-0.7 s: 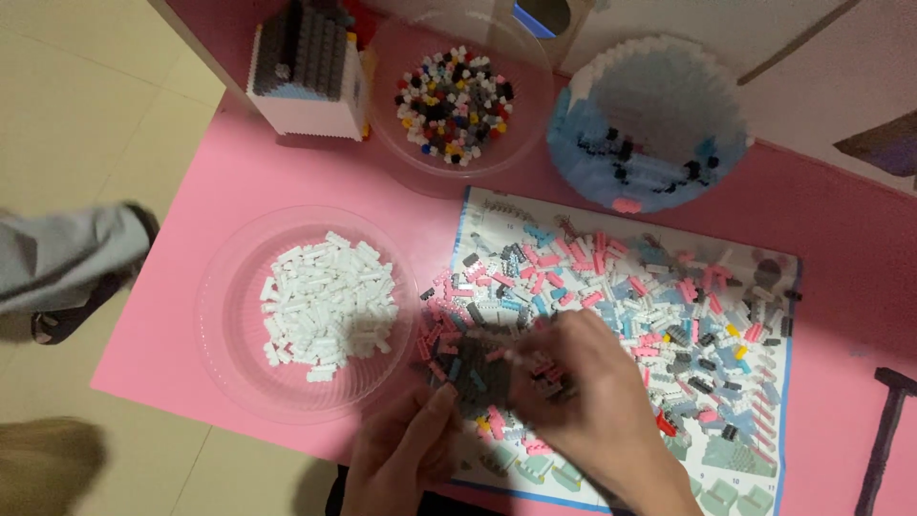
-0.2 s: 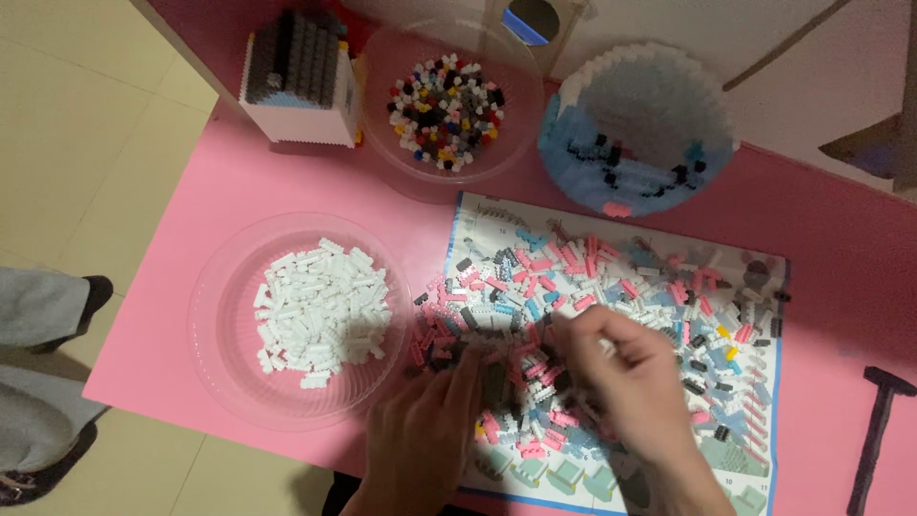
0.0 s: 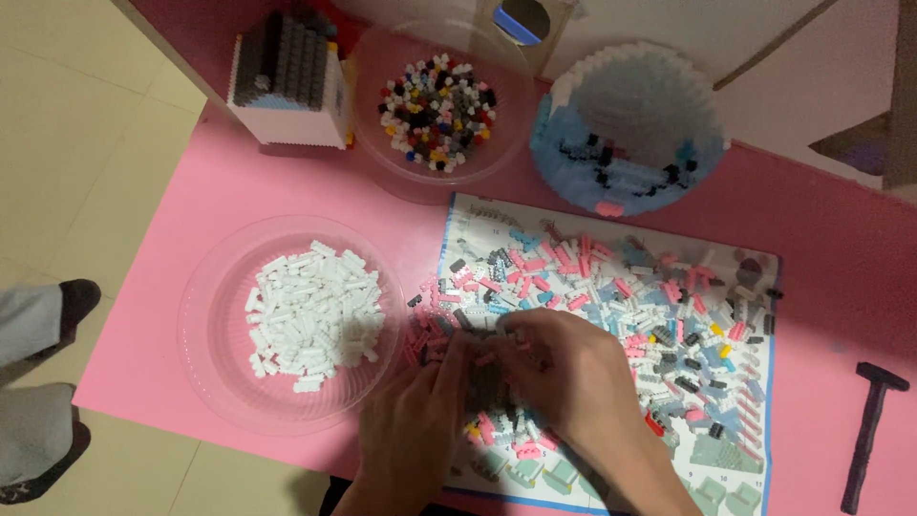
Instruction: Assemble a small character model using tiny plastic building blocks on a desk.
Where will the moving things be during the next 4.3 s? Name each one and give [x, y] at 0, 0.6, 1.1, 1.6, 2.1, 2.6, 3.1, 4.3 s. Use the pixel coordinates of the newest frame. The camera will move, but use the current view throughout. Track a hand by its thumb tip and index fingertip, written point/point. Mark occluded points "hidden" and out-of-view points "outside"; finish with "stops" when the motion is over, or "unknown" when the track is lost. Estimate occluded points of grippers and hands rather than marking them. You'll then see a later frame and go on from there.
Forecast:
left hand: [466, 386]/[461, 329] [486, 373]/[472, 339] [491, 375]/[491, 356] [456, 377]/[466, 404] [461, 373]/[454, 415] [450, 380]/[433, 422] [454, 378]/[432, 423] [455, 370]/[436, 414]
right hand: [511, 355]/[512, 325] [505, 332]/[510, 312] [514, 351]/[510, 306] [507, 336]/[506, 320] [615, 273]/[600, 289] [486, 322]/[473, 300] [475, 323]/[475, 302] [484, 311]/[475, 285]

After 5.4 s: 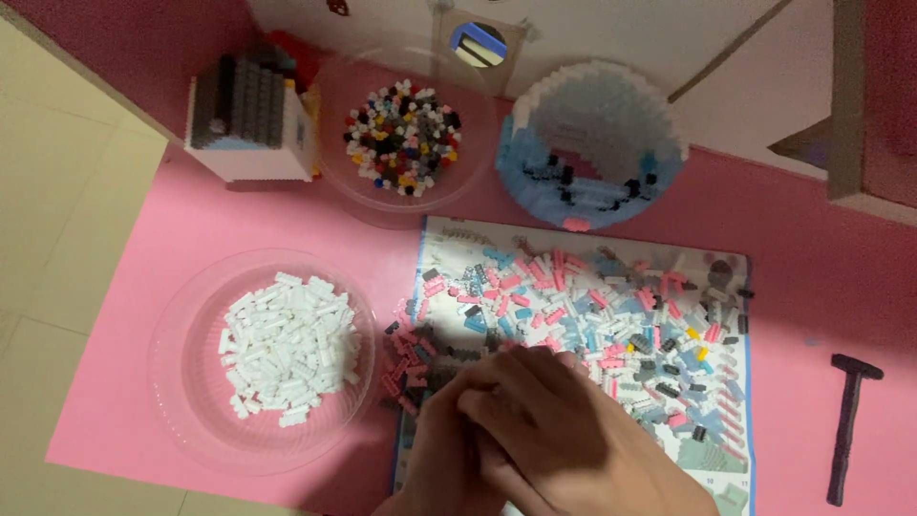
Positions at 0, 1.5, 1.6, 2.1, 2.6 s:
left hand: [485, 378]/[503, 378] [442, 364]/[446, 416] [445, 366]/[465, 399] [467, 365]/[483, 381] [498, 378]/[493, 343]
right hand: [475, 471]/[462, 417] [468, 296]/[456, 273] [470, 298]/[458, 276] [483, 295]/[478, 275] [474, 289]/[475, 279]

